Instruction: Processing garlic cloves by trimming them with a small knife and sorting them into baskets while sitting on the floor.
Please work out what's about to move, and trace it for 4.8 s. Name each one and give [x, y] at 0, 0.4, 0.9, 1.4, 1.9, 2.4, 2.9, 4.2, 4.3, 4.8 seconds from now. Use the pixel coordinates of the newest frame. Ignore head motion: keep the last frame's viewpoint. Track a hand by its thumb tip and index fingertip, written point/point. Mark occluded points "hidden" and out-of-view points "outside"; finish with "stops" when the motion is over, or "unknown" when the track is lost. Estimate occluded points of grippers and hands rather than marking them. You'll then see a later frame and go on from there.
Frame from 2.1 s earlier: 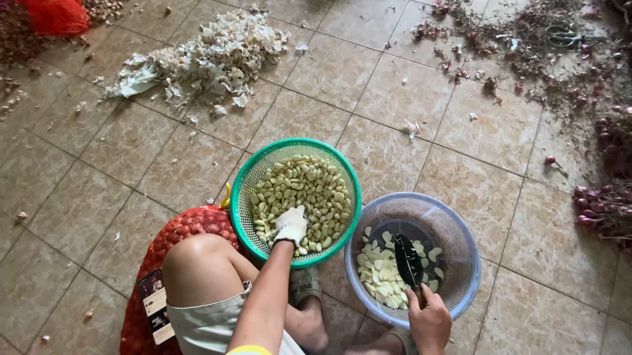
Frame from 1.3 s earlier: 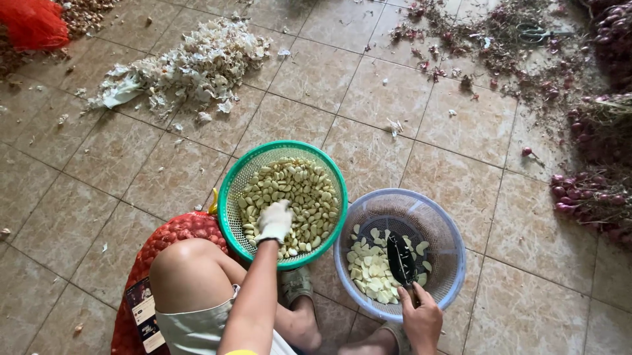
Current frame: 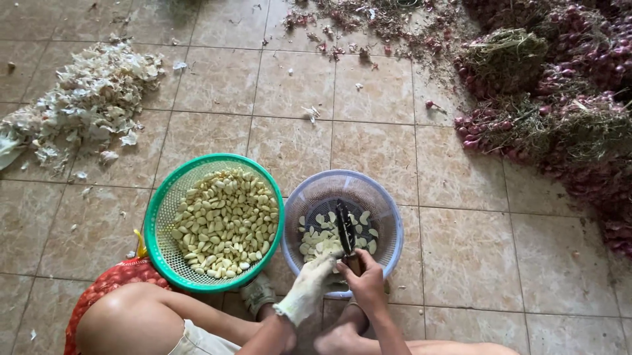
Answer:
black-bladed slicing knife: [347, 237] [331, 257] [334, 245] [335, 249] [329, 258] [343, 239] [348, 240] [349, 239] [348, 240] [344, 232]
peeled garlic clove: [336, 259] [313, 250] [324, 248] [325, 250] [318, 255] [336, 246] [338, 245] hidden hidden hidden
left hand: [335, 260]/[345, 252] [307, 237]/[318, 236] [317, 241]/[329, 240] [317, 235]/[333, 234] [313, 230]/[331, 228] [323, 242]/[336, 235] [316, 240]/[338, 236] [245, 222]/[245, 212] [258, 225]/[254, 222] [307, 251]/[311, 230]
right hand: [337, 266]/[346, 254] [338, 281]/[340, 276] [339, 266]/[343, 276] [339, 270]/[337, 277] [335, 282]/[344, 291] [345, 259]/[350, 271] [350, 258]/[354, 266] [352, 262]/[363, 248] [351, 263]/[363, 249] [338, 260]/[346, 252]

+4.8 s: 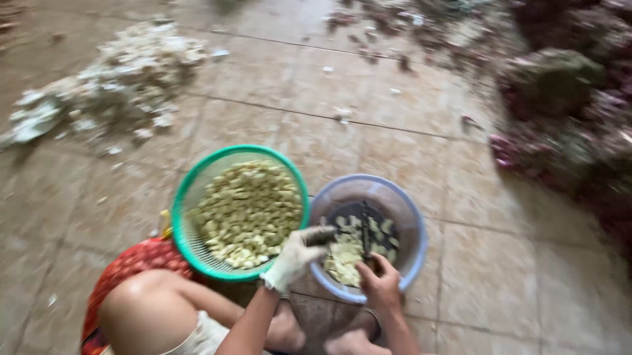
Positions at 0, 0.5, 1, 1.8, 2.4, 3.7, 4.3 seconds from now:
black-bladed slicing knife: [366, 237] [378, 269] [344, 264] [356, 250] [354, 257] [363, 245] [363, 240]
peeled garlic clove: [328, 247] [359, 260] [333, 249] [345, 247] [342, 256] [357, 246] [355, 249]
left hand: [329, 251]/[335, 230] [359, 263]/[361, 247] [316, 230]/[343, 226] [321, 242]/[338, 232] [327, 234]/[343, 229] [352, 245]/[358, 248] [347, 244]/[352, 256]
right hand: [357, 264]/[366, 256] [361, 264]/[370, 259] [349, 287]/[356, 291] [358, 272]/[358, 282] [356, 279]/[355, 287] [363, 265]/[368, 270] [364, 268]/[375, 257]

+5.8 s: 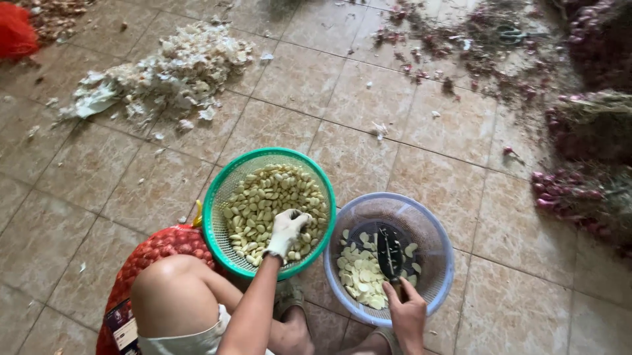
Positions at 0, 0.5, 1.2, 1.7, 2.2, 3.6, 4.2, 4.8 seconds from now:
black-bladed slicing knife: [390, 258] [411, 266] [399, 268] [382, 265] [386, 264] [378, 270] stops
peeled garlic clove: [307, 218] [389, 283] [368, 264] [368, 269] [370, 267] [366, 270] [376, 268] [372, 273]
left hand: [309, 216]/[306, 222] [387, 282]/[387, 281] [362, 256]/[373, 253] [352, 251]/[371, 252] [354, 252]/[368, 252] [349, 243]/[370, 242] [362, 245]/[386, 257] [359, 243]/[384, 258]
right hand: [383, 285]/[398, 276] [386, 291]/[400, 282] [394, 296]/[395, 288] [380, 287]/[380, 298] [384, 284]/[386, 301] [378, 295]/[376, 300] [383, 290]/[386, 299] [382, 293]/[385, 290]

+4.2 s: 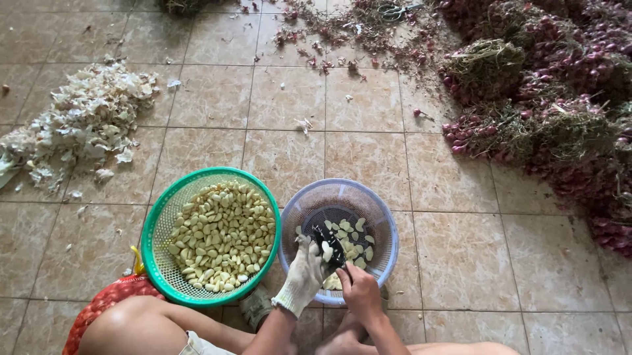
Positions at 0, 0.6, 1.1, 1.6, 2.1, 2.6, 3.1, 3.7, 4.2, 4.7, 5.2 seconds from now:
black-bladed slicing knife: [334, 251] [335, 252] [342, 247] [340, 248] [341, 243] [337, 243] [339, 243] [347, 241] [324, 269] [329, 264] [336, 250]
peeled garlic clove: hidden hidden hidden hidden hidden hidden [258, 228] [340, 268] [310, 261] [320, 262] [328, 253]
left hand: [306, 235]/[332, 240] [304, 235]/[332, 241] [331, 237]/[324, 258] [326, 259]/[328, 247] [238, 221]/[237, 217] [250, 229]/[253, 228] [258, 225]/[258, 229] [336, 265]/[345, 253] [294, 245]/[315, 241] [303, 250]/[316, 239] [307, 249]/[327, 244]
right hand: [339, 270]/[344, 278] [339, 273]/[342, 270] [346, 271]/[355, 255] [348, 271]/[353, 254] [348, 267]/[354, 249] [343, 266]/[350, 251] [340, 268]/[351, 256] [340, 271]/[347, 258] [331, 292]/[337, 280] [334, 285]/[336, 287] [340, 271]/[346, 278]

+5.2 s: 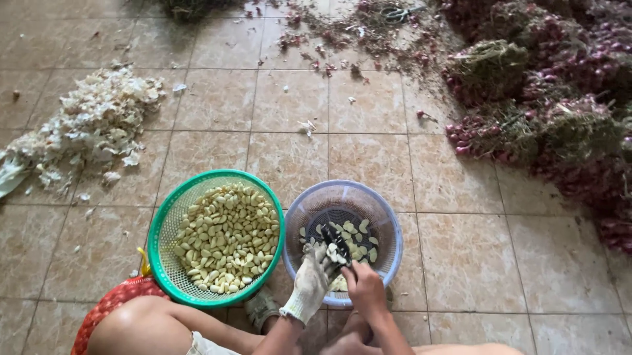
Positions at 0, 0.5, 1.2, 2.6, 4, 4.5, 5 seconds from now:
left hand: [310, 248]/[330, 244] [307, 246]/[329, 243] [305, 240]/[323, 248] [261, 241]/[257, 233] [323, 255]/[332, 248] [306, 249]/[324, 245] [308, 251]/[328, 246]
right hand: [343, 270]/[349, 277] [342, 275]/[346, 281] [340, 278]/[345, 281] [350, 271]/[359, 254] [347, 269]/[354, 260] [339, 269]/[343, 273] [343, 267]/[348, 277]

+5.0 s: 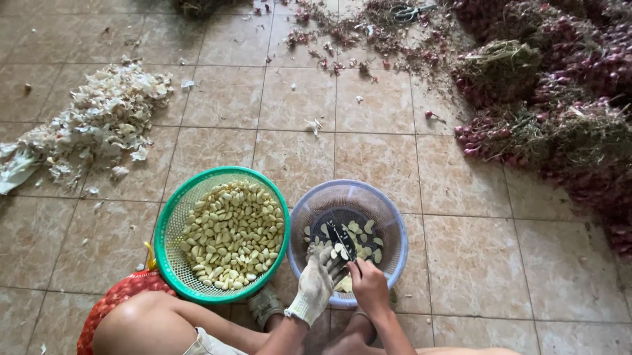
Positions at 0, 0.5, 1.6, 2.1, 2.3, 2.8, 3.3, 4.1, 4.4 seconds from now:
black-bladed slicing knife: [344, 246] [339, 257] [340, 253] [349, 246] [353, 243] [355, 245] [350, 247] [356, 236] [362, 236]
left hand: [313, 250]/[333, 246] [310, 246]/[329, 243] [312, 243]/[334, 242] [336, 254]/[333, 239] [347, 272]/[352, 256] [329, 272]/[329, 266] [260, 236]/[257, 236] [336, 265]/[340, 249] [338, 265]/[335, 247]
right hand: [348, 267]/[352, 277] [345, 275]/[350, 284] [347, 274]/[351, 279] [352, 268]/[362, 256] [356, 267]/[365, 255] [360, 268]/[367, 256] [354, 268]/[364, 256] [343, 262]/[350, 256] [345, 267]/[354, 257]

